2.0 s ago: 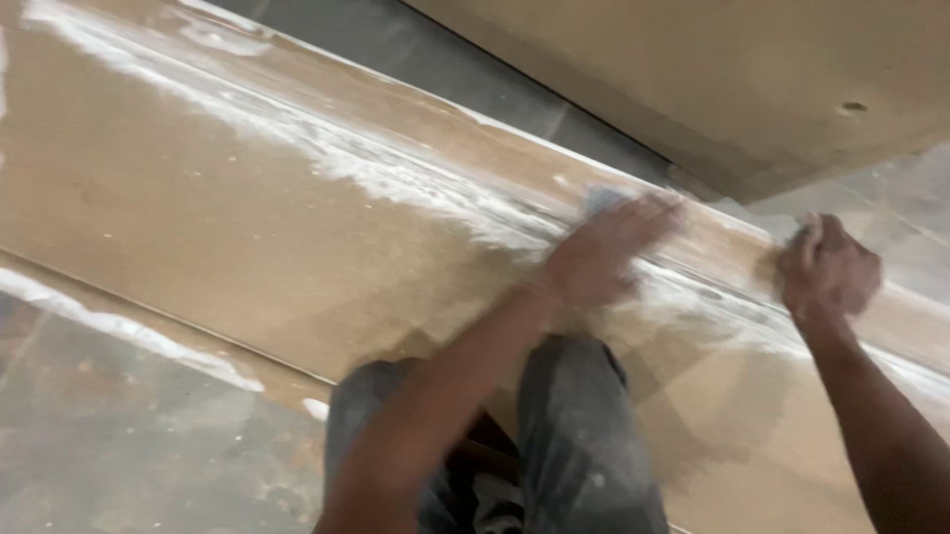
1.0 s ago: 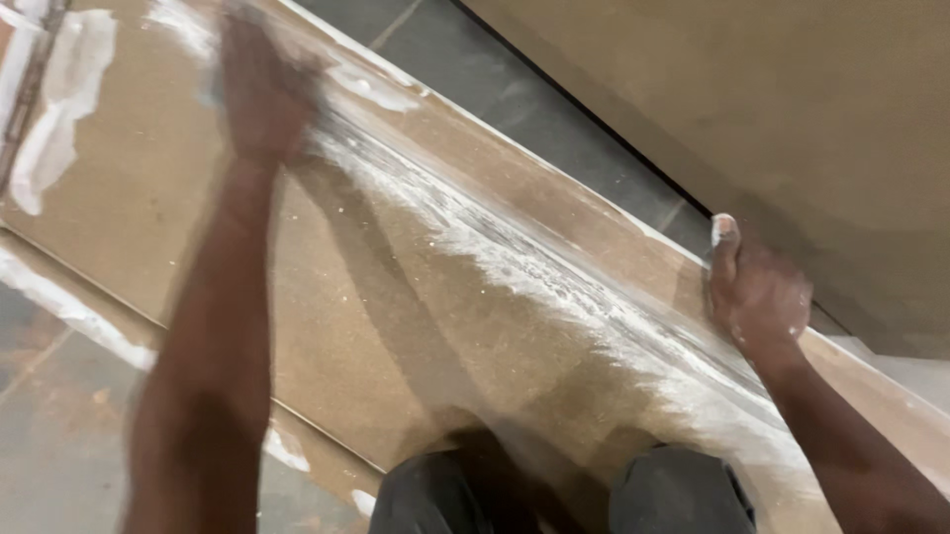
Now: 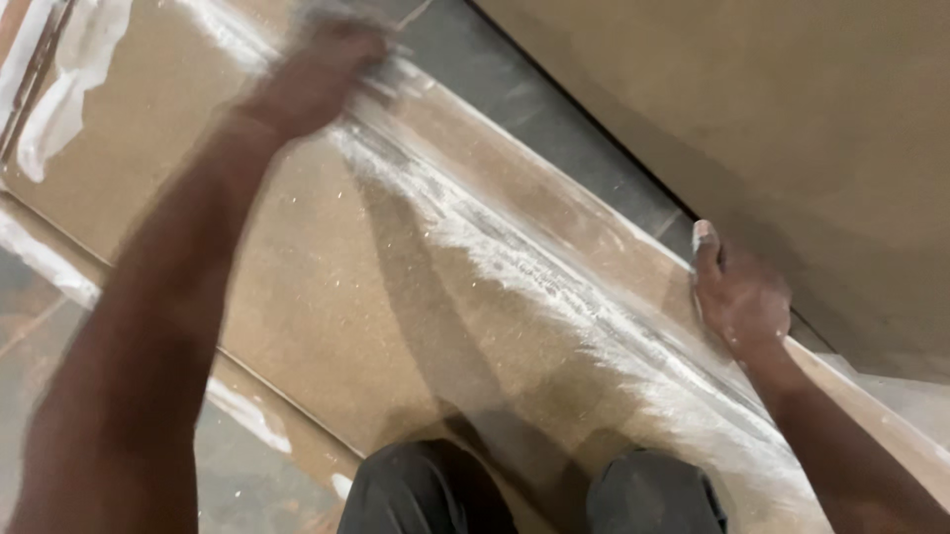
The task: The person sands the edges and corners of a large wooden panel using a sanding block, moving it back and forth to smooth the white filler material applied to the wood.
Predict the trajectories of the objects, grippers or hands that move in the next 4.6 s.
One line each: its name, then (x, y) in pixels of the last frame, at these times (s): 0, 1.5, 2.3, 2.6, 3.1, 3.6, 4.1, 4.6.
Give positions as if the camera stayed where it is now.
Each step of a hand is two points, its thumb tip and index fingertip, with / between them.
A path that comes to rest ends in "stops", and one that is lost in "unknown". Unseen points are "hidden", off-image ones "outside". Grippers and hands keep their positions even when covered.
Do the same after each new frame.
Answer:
gray-blue sanding block: (349, 36) (671, 253) (888, 404) (560, 185) (742, 293) (741, 307) (445, 102) outside
left hand: (392, 85)/(421, 50) (727, 311)/(695, 263) (929, 493)/(896, 411) (612, 247)/(609, 209) (759, 370)/(769, 306) (750, 381)/(761, 311) (496, 132)/(482, 120) (356, 36)/(345, 6)
right hand: (702, 231)/(714, 246) outside outside outside outside (845, 311)/(854, 313) (654, 199)/(663, 197) (686, 195)/(676, 195)

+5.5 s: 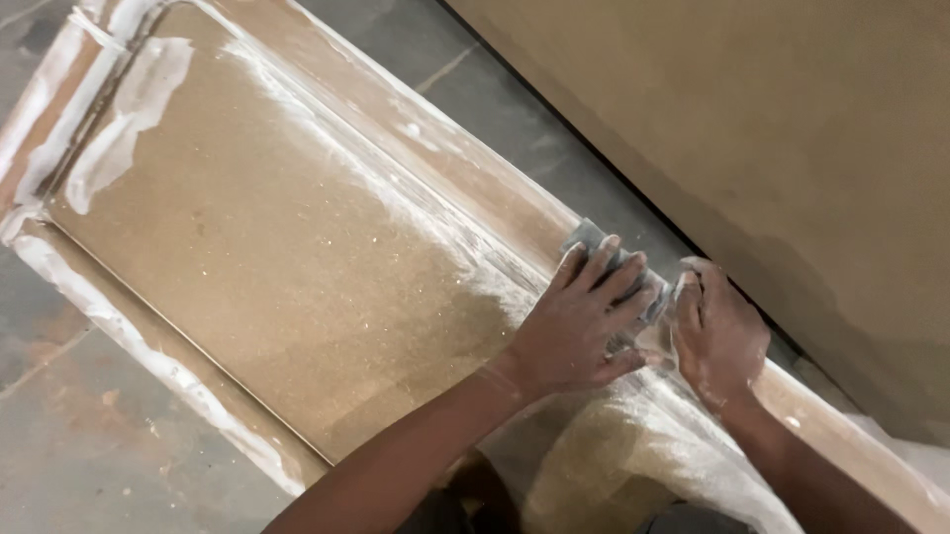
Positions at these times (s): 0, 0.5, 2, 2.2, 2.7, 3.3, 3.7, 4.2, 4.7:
gray-blue sanding block: (616, 268) (506, 179) (523, 176) (500, 159) (442, 116) (532, 179) (416, 102) (417, 98) (347, 53)
left hand: (592, 288)/(594, 240) (546, 236)/(538, 193) (544, 236)/(551, 189) (331, 42)/(340, 48) (462, 151)/(472, 105) (532, 226)/(548, 194) (463, 124)/(457, 116) (454, 127)/(448, 118) (407, 97)/(401, 61)
right hand: (692, 278)/(692, 266) (692, 269)/(701, 254) (677, 280)/(690, 252) (677, 285)/(692, 253) (680, 273)/(693, 249) (677, 274)/(686, 256) (677, 282)/(688, 260) stops

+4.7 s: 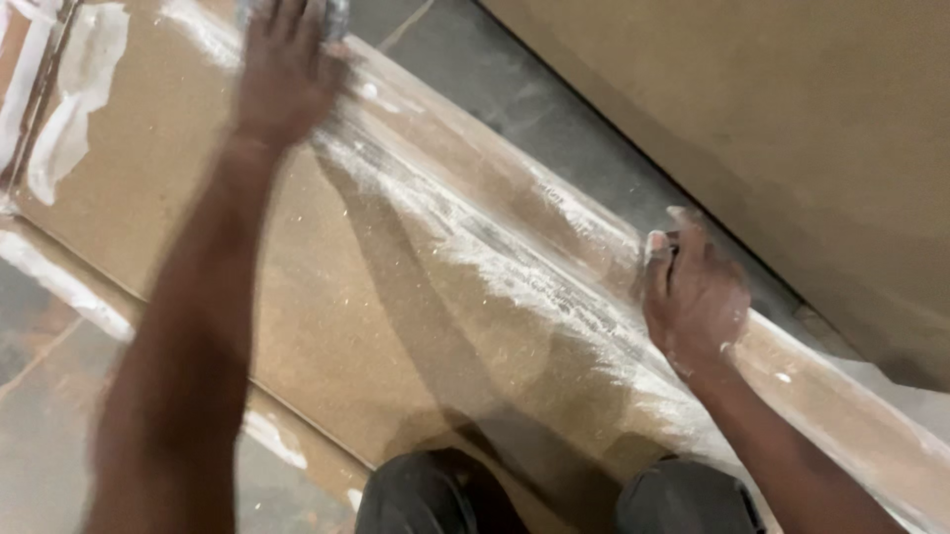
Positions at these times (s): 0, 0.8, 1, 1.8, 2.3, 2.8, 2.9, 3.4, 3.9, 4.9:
gray-blue sanding block: (294, 15) (555, 254) (542, 307) outside outside outside outside outside outside outside
left hand: (366, 60)/(357, 19) (542, 287)/(582, 249) (526, 314)/(522, 275) outside/(497, 447) outside/(648, 499) outside outside outside outside outside
right hand: (658, 241)/(683, 212) (671, 259)/(688, 234) (722, 357)/(714, 315) outside outside outside outside outside outside outside

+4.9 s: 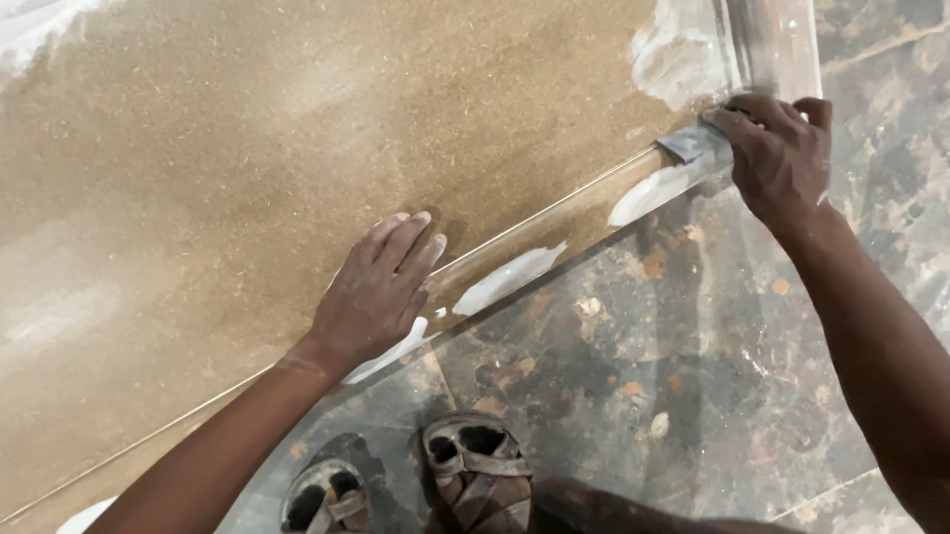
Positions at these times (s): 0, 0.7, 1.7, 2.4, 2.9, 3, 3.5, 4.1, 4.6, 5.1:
gray-blue sanding block: (695, 139) (697, 128) (708, 125) (736, 106) (766, 112) (757, 87) (464, 277) (416, 295) (424, 286) (682, 139)
left hand: (427, 289)/(436, 237) (428, 296)/(437, 246) (428, 292)/(429, 254) (426, 285)/(424, 247) (424, 282)/(424, 246) (423, 286)/(423, 248) (405, 285)/(405, 245) (339, 346)/(323, 309) (287, 392)/(275, 381) (298, 399)/(290, 381)
right hand: (713, 131)/(698, 121) (722, 126)/(706, 131) (746, 120)/(732, 122) (762, 110)/(757, 114) (808, 121)/(788, 122) (796, 102)/(768, 99) (519, 283)/(489, 249) (455, 304)/(439, 284) (455, 292)/(422, 276) (720, 157)/(700, 133)

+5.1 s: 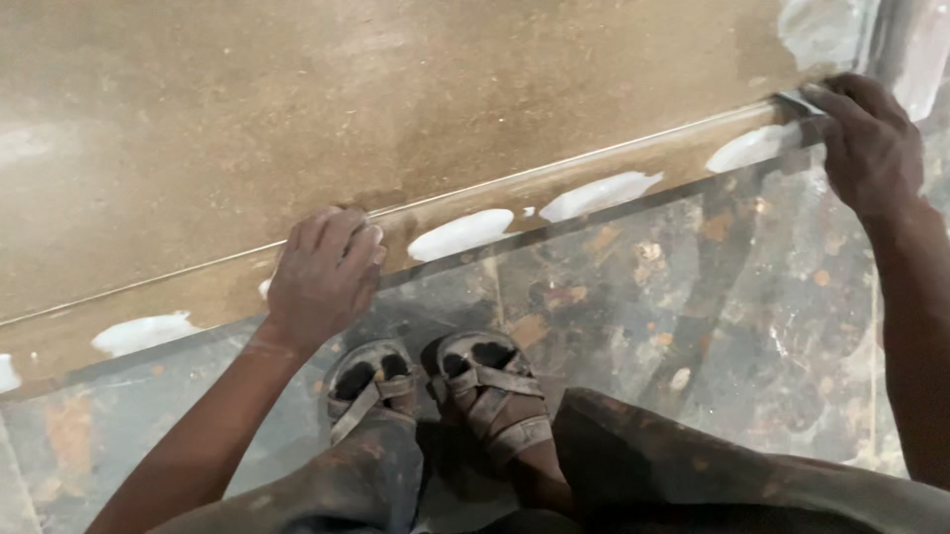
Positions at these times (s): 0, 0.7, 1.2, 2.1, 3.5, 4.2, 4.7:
gray-blue sanding block: (802, 102) (811, 97) (813, 109) (427, 213) (507, 185) (486, 194) (403, 225)
left hand: (379, 256)/(376, 234) (395, 251)/(390, 224) (400, 252)/(391, 226) (361, 232)/(351, 194) (107, 243)/(87, 189) (174, 260)/(137, 193) (258, 269)/(229, 192)
right hand: (836, 127)/(821, 101) (810, 128)/(823, 79) (834, 127)/(829, 90) (429, 261)/(416, 215) (540, 197)/(526, 174) (510, 186)/(505, 178) (444, 222)/(426, 204)

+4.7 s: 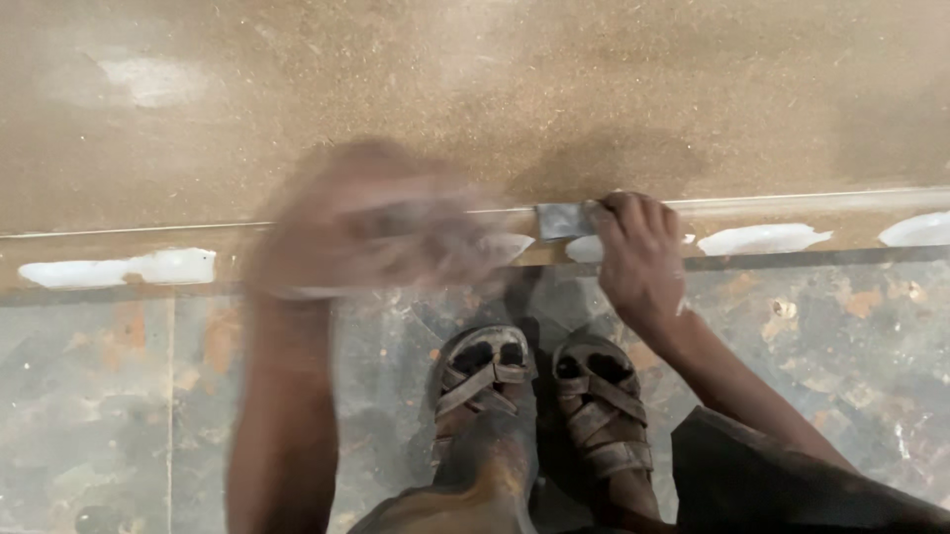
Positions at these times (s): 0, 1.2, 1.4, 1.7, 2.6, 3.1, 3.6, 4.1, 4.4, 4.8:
gray-blue sanding block: (568, 220) (521, 223) (403, 219) (153, 243) (256, 236) (287, 235) (445, 234) outside (275, 229) outside
left hand: (471, 224)/(468, 151) (532, 262)/(540, 230) (409, 251)/(421, 228) (149, 258)/(158, 240) (315, 264)/(267, 217) (345, 266)/(287, 220) (498, 285)/(451, 222) (9, 253)/outside (303, 272)/(298, 236) outside
right hand: (610, 226)/(597, 205) (574, 121)/(562, 73) (599, 113)/(593, 67) (599, 123)/(588, 83) (597, 117)/(579, 90) (658, 116)/(637, 78) (567, 104)/(564, 58) (552, 114)/(537, 76) (365, 167)/(340, 124) (342, 174)/(315, 127)

